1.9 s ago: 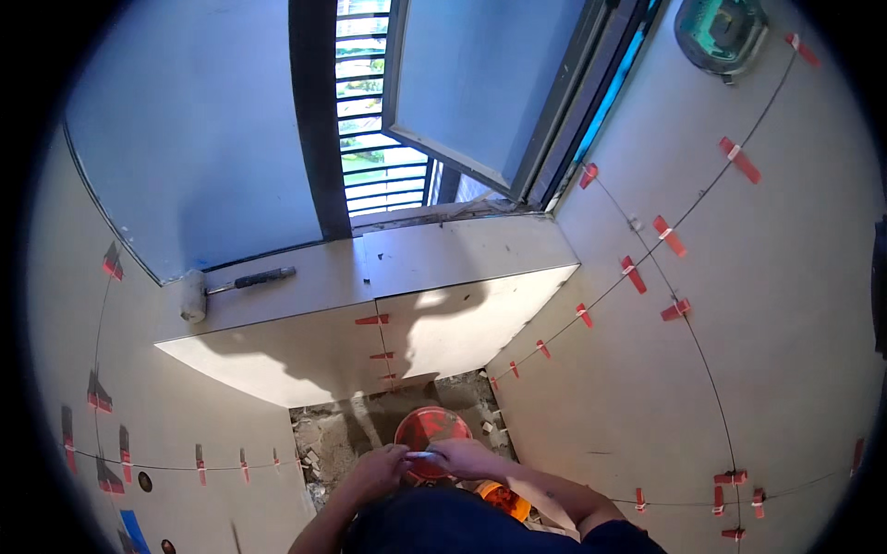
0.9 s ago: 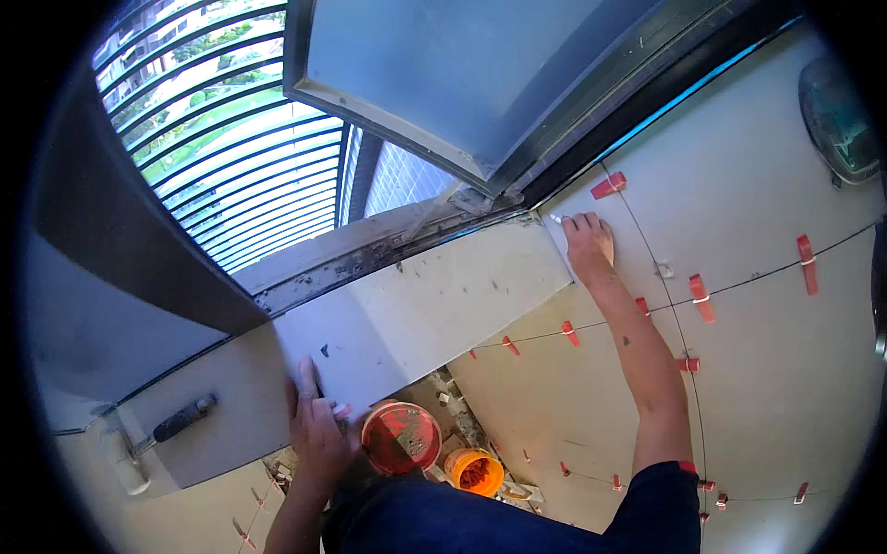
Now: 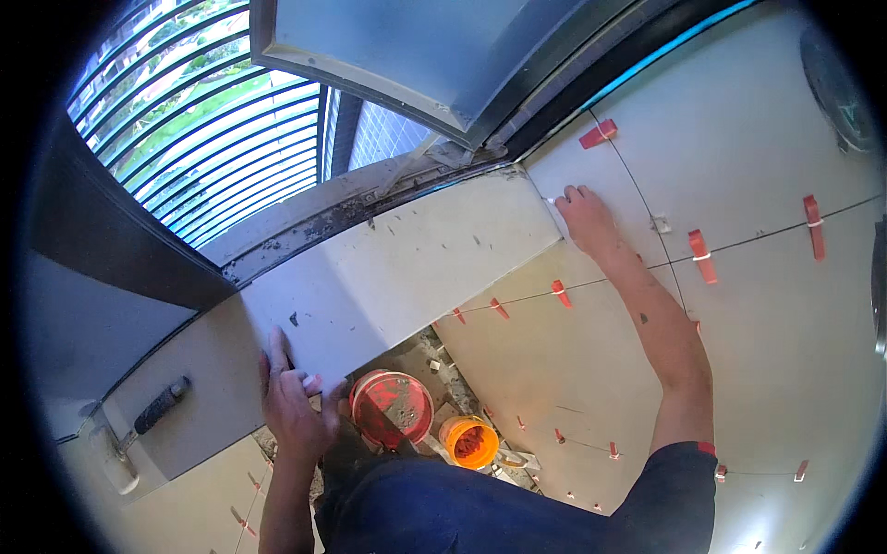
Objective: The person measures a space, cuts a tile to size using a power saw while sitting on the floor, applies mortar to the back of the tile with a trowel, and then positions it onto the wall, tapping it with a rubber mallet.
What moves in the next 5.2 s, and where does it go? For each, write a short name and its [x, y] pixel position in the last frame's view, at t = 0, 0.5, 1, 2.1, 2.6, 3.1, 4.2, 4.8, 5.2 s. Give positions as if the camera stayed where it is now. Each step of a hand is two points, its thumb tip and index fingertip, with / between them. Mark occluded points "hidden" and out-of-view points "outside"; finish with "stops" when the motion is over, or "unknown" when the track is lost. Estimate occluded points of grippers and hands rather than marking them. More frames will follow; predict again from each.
white marker pen: [556, 204] [588, 246] [576, 217] [580, 246] [542, 407] [558, 480] [537, 525] [455, 502] outside
marker cap: [312, 382] [305, 371] [293, 362] [304, 379] [363, 422] [448, 470] [483, 514] [439, 485] outside
left hand: [331, 382]/[304, 384] [329, 375]/[301, 373] [321, 371]/[291, 364] [331, 380]/[298, 380] [436, 427]/[445, 419] [494, 464]/[505, 460] [481, 509]/[497, 498] [434, 490]/[428, 487] outside
right hand: [571, 216]/[565, 208] [602, 255]/[595, 246] [584, 227]/[585, 220] [593, 254]/[591, 251] [550, 417]/[544, 405] [556, 491]/[562, 485] [542, 526]/[556, 527] [469, 520]/[467, 514] [364, 521]/[368, 516]

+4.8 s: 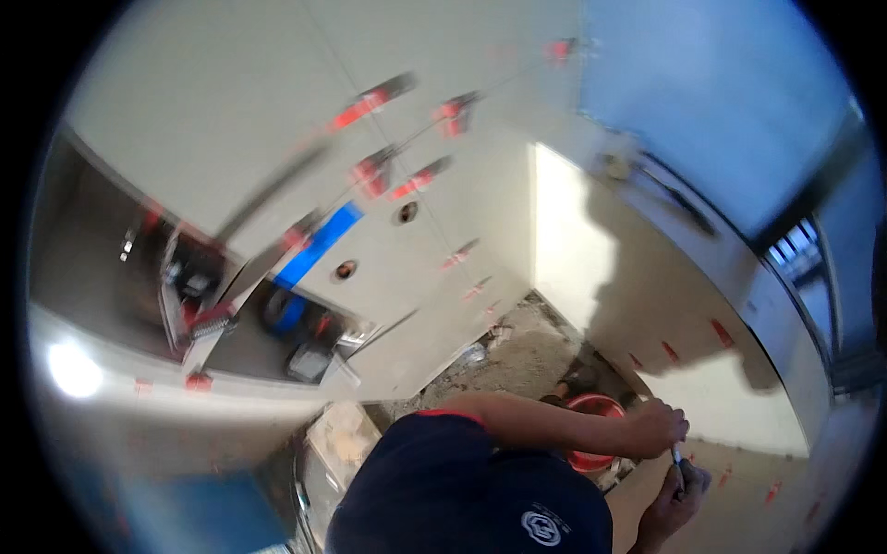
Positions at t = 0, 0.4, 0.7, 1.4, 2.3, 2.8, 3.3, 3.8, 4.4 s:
long grey ceramic tile: [787, 360] [787, 360] [787, 360] [791, 349] [782, 353] [774, 357] [777, 347] [749, 426] outside
white marker pen: [676, 457] [461, 372] hidden hidden hidden hidden hidden hidden hidden
marker cap: [676, 443] [460, 357] hidden hidden hidden hidden hidden hidden hidden
left hand: [668, 442]/[669, 436] [464, 393]/[468, 393] [339, 325]/[341, 326] [748, 296]/[742, 279] [744, 290]/[742, 274] [746, 294]/[744, 291] [743, 278]/[742, 275] [725, 298]/[727, 296] [817, 376]/[819, 380]
right hand: [678, 468]/[681, 465] [591, 399]/[583, 406] [604, 421]/[600, 424] [758, 376]/[749, 369] [759, 364]/[745, 366] [786, 394]/[782, 390] [784, 385]/[782, 381] [753, 459]/[750, 461] outside

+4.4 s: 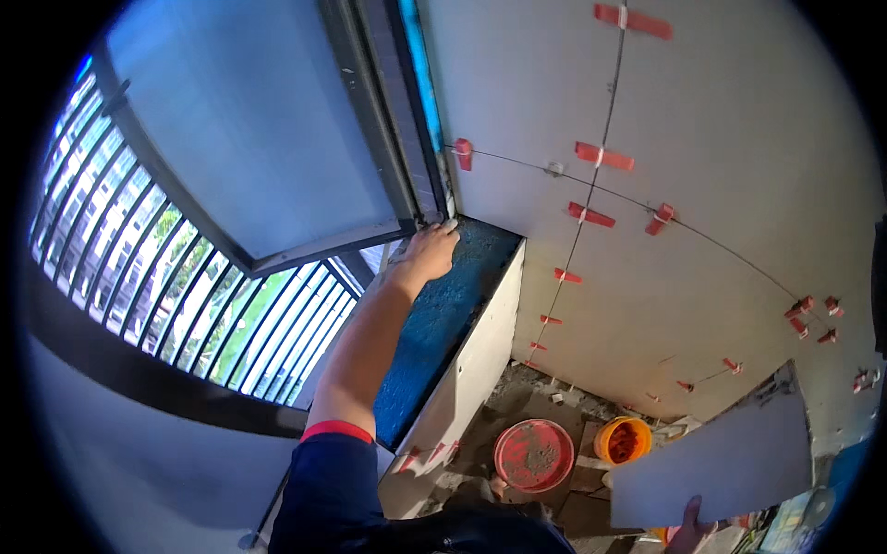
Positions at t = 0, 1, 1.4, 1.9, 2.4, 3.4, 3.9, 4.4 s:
long grey ceramic tile: [721, 464] [611, 540] [608, 545] [603, 551] outside outside hidden hidden
small tile scrap: [449, 224] [458, 225] [445, 208] [445, 207] [467, 199] [588, 479] hidden hidden
left hand: [445, 250]/[450, 241] [450, 229]/[460, 229] [437, 221]/[449, 220] [437, 218]/[443, 218] [461, 219]/[461, 214] [589, 485]/[589, 482] [632, 467]/[631, 468] [724, 483]/[719, 482]
right hand: [696, 498]/[699, 494] outside outside outside outside outside unknown

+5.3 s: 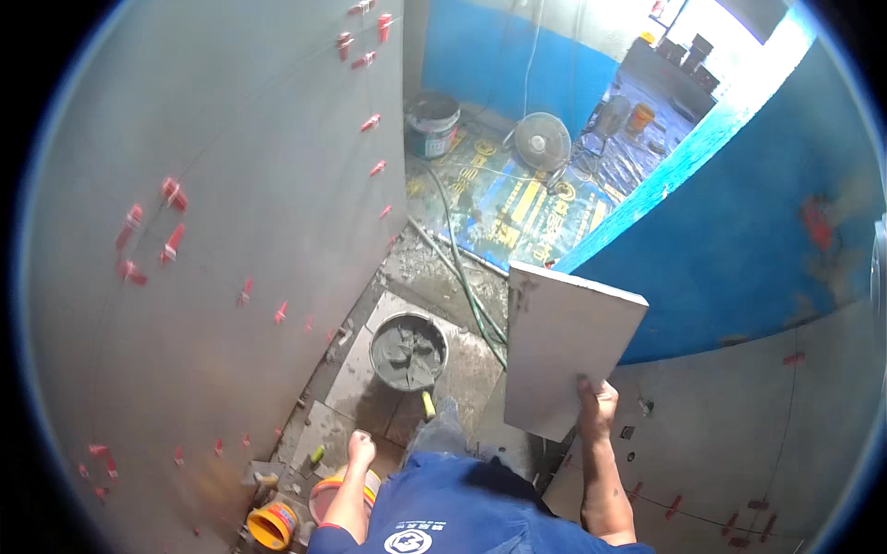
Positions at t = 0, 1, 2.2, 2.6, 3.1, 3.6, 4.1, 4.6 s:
long grey ceramic tile: [565, 346] [541, 135] [667, 132] [678, 131] [675, 121] [660, 122] [647, 125] [651, 124]
left hand: [368, 441]/[369, 437] [479, 129]/[457, 129] [605, 103]/[598, 117] [632, 101]/[631, 112] [640, 95]/[637, 101] [635, 99]/[632, 104] [629, 107]/[622, 109] [643, 116]/[639, 109]
right hand: [586, 380]/[579, 380] [581, 144]/[557, 135] [692, 123]/[685, 128] [700, 129]/[695, 135] [694, 127]/[687, 133] [672, 134]/[669, 135] [658, 134]/[654, 139] [706, 187]/[705, 194]

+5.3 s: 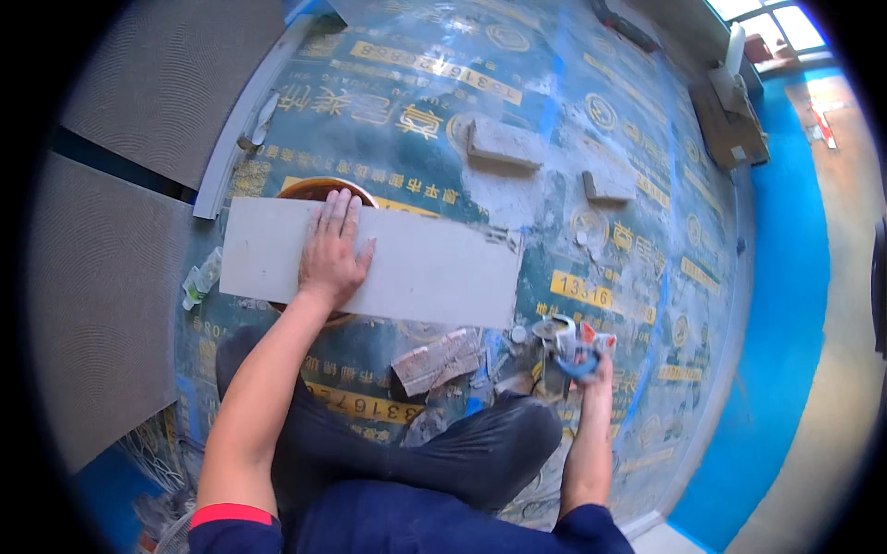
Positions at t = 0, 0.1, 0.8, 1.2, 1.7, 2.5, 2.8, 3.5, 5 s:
handheld power saw: [565, 343] [565, 338] [591, 246] [579, 243] [571, 241] [567, 243] [565, 244] [563, 248] [559, 268]
right hand: [598, 345]/[589, 345] [599, 330]/[590, 332] [604, 282]/[606, 268] [593, 274]/[593, 264] [588, 272]/[589, 261] [590, 274]/[590, 266] [591, 272]/[589, 261] [591, 274]/[588, 267] [593, 294]/[591, 285]

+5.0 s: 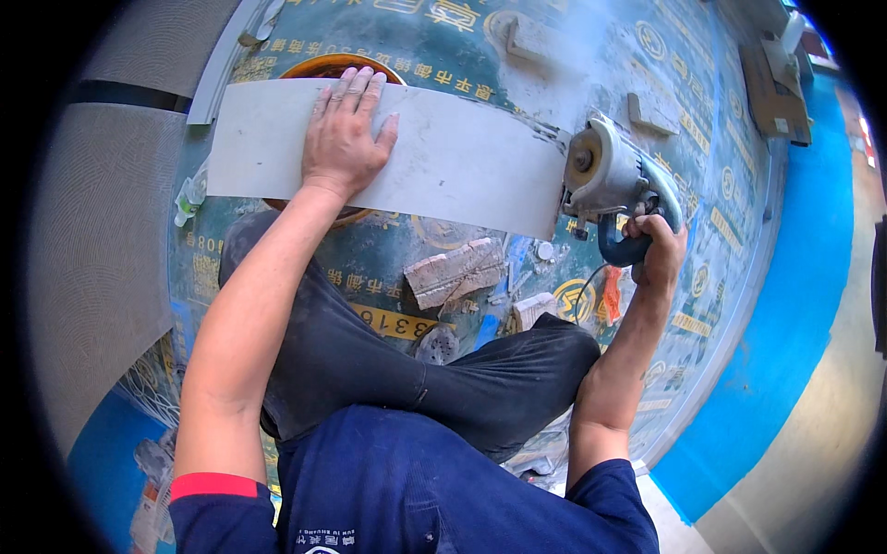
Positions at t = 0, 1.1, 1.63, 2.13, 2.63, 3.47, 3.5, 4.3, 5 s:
handheld power saw: [614, 180] [610, 200] [609, 201] [606, 212] [605, 217] [602, 231] [602, 232] [606, 237] [591, 255]
right hand: [646, 217]/[644, 207] [643, 238]/[640, 226] [642, 241]/[637, 226] [640, 250]/[635, 234] [641, 254]/[633, 237] [640, 268]/[632, 245] [640, 268]/[632, 244] [649, 273]/[643, 256] [623, 255]/[620, 254]

